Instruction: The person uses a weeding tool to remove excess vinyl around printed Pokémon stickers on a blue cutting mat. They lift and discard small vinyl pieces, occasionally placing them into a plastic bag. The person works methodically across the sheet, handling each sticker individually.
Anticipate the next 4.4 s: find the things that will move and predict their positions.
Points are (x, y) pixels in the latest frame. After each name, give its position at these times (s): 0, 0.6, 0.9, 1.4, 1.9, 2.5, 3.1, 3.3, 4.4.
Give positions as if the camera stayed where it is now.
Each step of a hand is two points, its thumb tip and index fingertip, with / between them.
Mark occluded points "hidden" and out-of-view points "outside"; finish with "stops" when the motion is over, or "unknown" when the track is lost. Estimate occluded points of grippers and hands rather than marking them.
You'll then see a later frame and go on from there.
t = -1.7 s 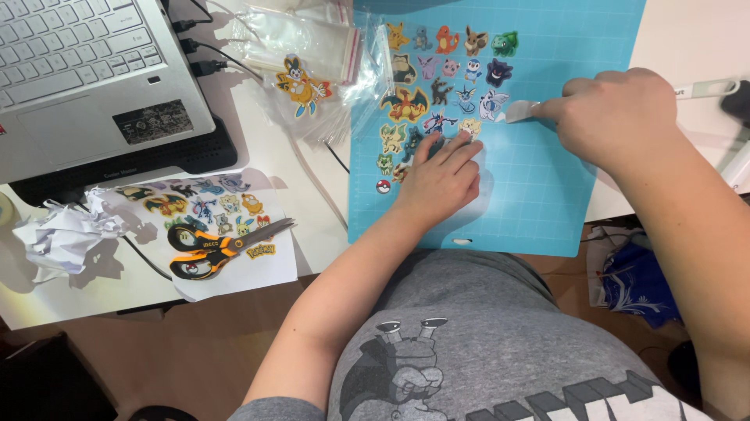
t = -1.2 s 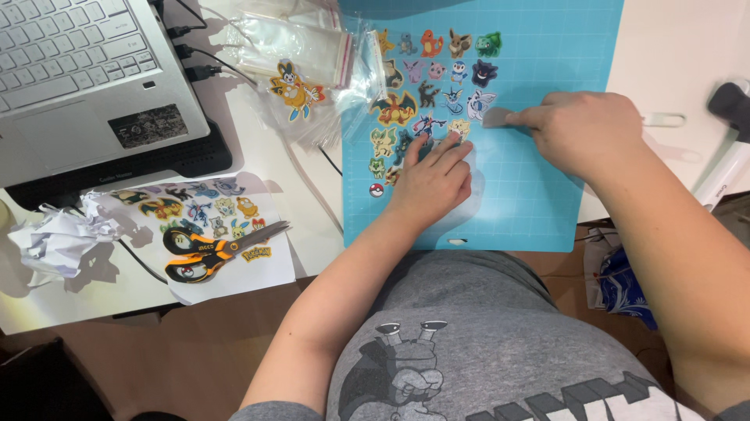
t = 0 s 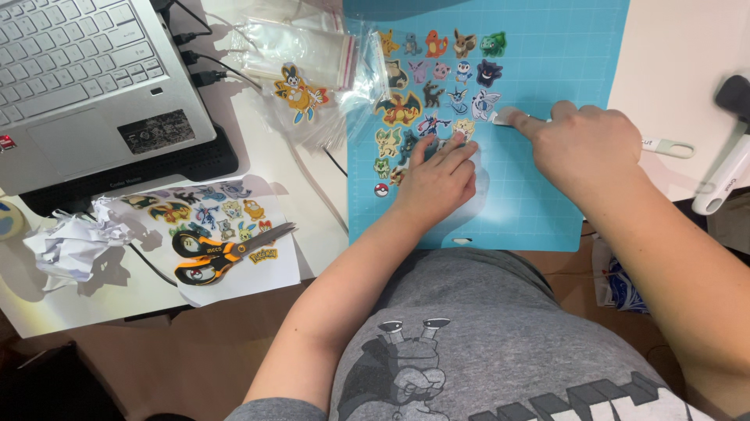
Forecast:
white-handled craft spatula: (592, 132) (615, 96) (609, 74) (584, 111) (562, 165) (532, 176) (501, 183) (491, 185) (494, 164)
left hand: (469, 167)/(466, 170) (470, 166)/(466, 170) (468, 165)/(466, 169) (470, 166)/(467, 170) (474, 169)/(470, 163) stops
right hand: (551, 135)/(506, 114) (557, 103)/(516, 100) (549, 98)/(521, 102) (547, 112)/(502, 113) (532, 146)/(504, 126) (506, 146)/(498, 129) (491, 155)/(487, 130) (479, 155)/(487, 127) (491, 114)/(488, 102)

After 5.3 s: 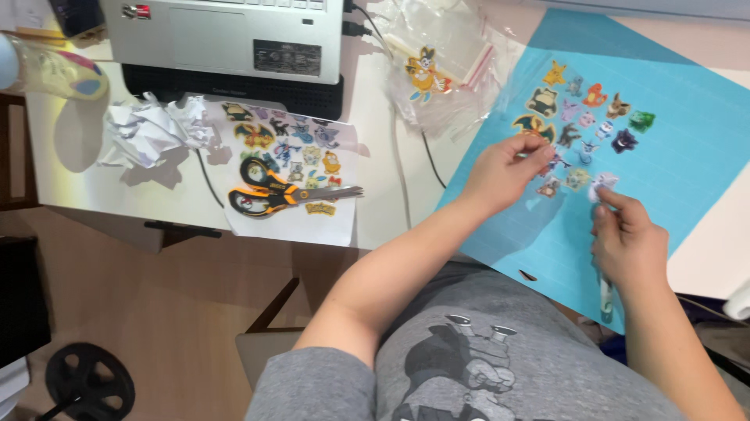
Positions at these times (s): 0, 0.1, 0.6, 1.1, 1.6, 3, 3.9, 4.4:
white-handled craft spatula: (602, 251) (601, 248) (580, 248) (540, 223) (498, 200) (374, 201) (555, 252) (657, 291)
pale blue Glaceon sticker: (602, 185) (594, 181) (557, 167) (492, 155) (193, 143) (148, 138) (166, 145) (166, 145)
left hand: (551, 149)/(549, 161) (555, 162)/(550, 175) (551, 183)/(543, 187) (479, 160)/(481, 160) (197, 143)/(199, 140) (138, 145)/(122, 135) (382, 210)/(390, 213) (467, 225)/(479, 225)
right hand: (604, 213)/(600, 193) (599, 210)/(593, 191) (561, 205)/(557, 181) (526, 189)/(538, 146) (488, 162)/(500, 128) (359, 204)/(355, 183) (579, 237)/(580, 227) (632, 263)/(610, 240)

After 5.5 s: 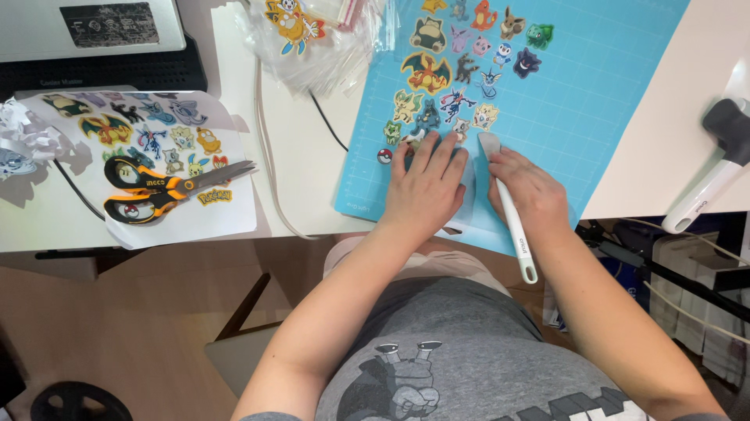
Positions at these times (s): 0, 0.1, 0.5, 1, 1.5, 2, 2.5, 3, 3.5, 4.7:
white-handled craft spatula: (509, 207) (517, 206) (533, 202) (561, 188) (541, 193) (515, 196) (508, 189) (532, 210) (556, 240) (548, 205)
cream Togepi sticker: (485, 116) (485, 116) (485, 116) (485, 116) (485, 116) (485, 116) (487, 113) (495, 140) (490, 175) (455, 161)
left hand: (458, 184)/(464, 152) (458, 183)/(464, 152) (457, 183)/(464, 152) (455, 185)/(460, 153) (454, 187)/(459, 153) (456, 187)/(460, 152) (456, 186)/(461, 153) (457, 187)/(461, 150) (473, 183)/(475, 161) (445, 176)/(446, 155)
right hand: (493, 174)/(487, 170) (496, 173)/(490, 167) (510, 169)/(499, 167) (527, 170)/(515, 160) (510, 164)/(504, 161) (497, 164)/(487, 159) (499, 138)/(490, 139) (509, 168)/(501, 169) (511, 201)/(506, 199) (517, 172)/(510, 168)

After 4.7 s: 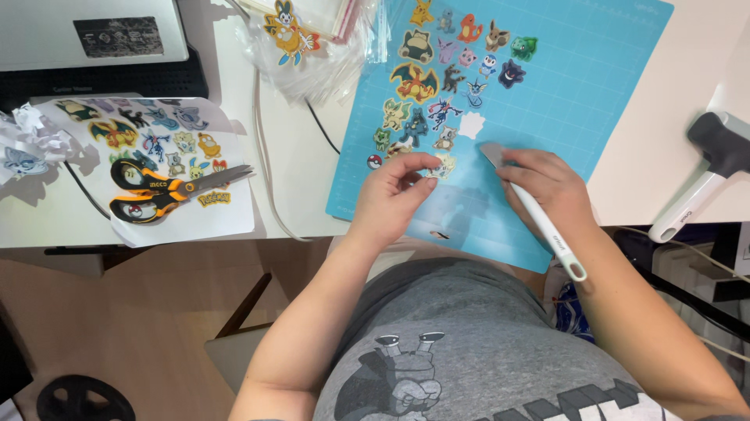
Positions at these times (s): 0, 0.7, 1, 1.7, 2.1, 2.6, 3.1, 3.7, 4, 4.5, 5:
white-handled craft spatula: (533, 210) (519, 207) (514, 206) (524, 207) (525, 202) (534, 202) (523, 200) (613, 166) (576, 154) (606, 79) (589, 58)
cream Togepi sticker: (443, 166) (435, 142) stops
right hand: (504, 178)/(497, 173) (496, 175)/(483, 173) (496, 173)/(484, 170) (497, 177)/(486, 174) (498, 175)/(484, 171) (503, 175)/(488, 172) (495, 172)/(482, 166) (555, 143)/(553, 137) (607, 148)/(588, 147) (515, 116)/(551, 123) (492, 114)/(535, 102)

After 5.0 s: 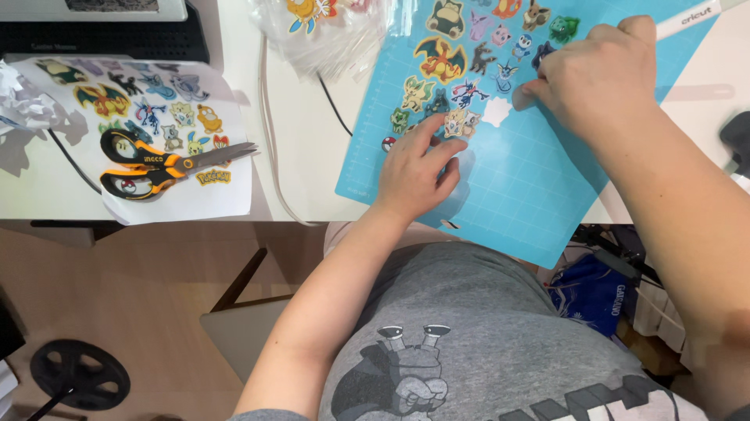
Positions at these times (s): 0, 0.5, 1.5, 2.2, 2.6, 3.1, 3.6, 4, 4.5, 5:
white-handled craft spatula: (633, 41) (638, 55) (620, 90) (598, 129) (560, 165) (526, 162) (523, 164) (533, 166) (527, 143) (533, 142)
cream Togepi sticker: (457, 123) (459, 124) (459, 123) (460, 123) (460, 123) (455, 121) (454, 118) (426, 96) (409, 89) (402, 110)
left hand: (450, 156)/(461, 146) (455, 157)/(464, 147) (455, 158)/(465, 148) (455, 158)/(465, 148) (457, 156)/(464, 147) (464, 160)/(461, 145) (460, 160)/(461, 144) (446, 146)/(447, 122) (418, 134)/(417, 109) (390, 115)/(376, 82)
right hand: (517, 97)/(565, 87) (516, 86)/(547, 88) (523, 93)/(534, 98) (518, 107)/(538, 124) (519, 136)/(520, 119) (503, 131)/(514, 101) (501, 115)/(502, 110) (515, 99)/(527, 100) (497, 107)/(509, 96) (508, 105)/(510, 112)

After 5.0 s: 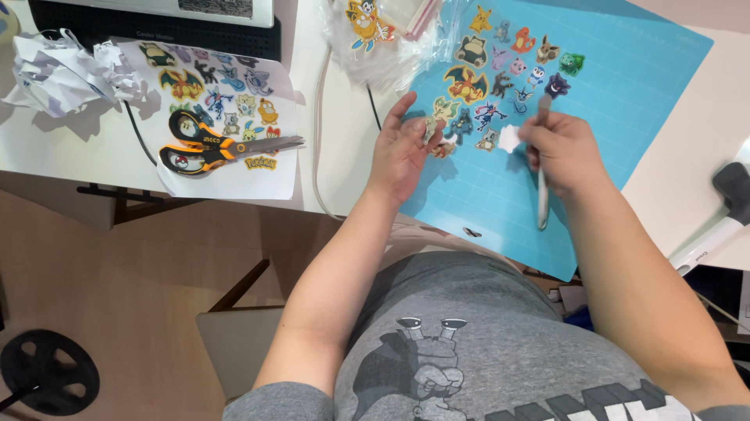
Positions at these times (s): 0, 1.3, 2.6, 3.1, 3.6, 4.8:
white-handled craft spatula: (543, 164) (498, 245) (469, 207) (508, 192) (575, 199) (553, 197)
cream Togepi sticker: (430, 127) (466, 192) hidden (90, 43) stops
white sticker backing cutout: (510, 138) (466, 191) hidden hidden hidden hidden
left hand: (423, 125)/(414, 98) (451, 198)/(452, 178) (201, 47)/(223, 55) (378, 196)/(400, 158) (378, 197)/(392, 156) (377, 196)/(388, 160)
right hand: (524, 131)/(525, 136) (459, 201)/(473, 183) (461, 200)/(459, 187) (493, 181)/(512, 176) (554, 199)/(558, 187) (537, 199)/(541, 182)

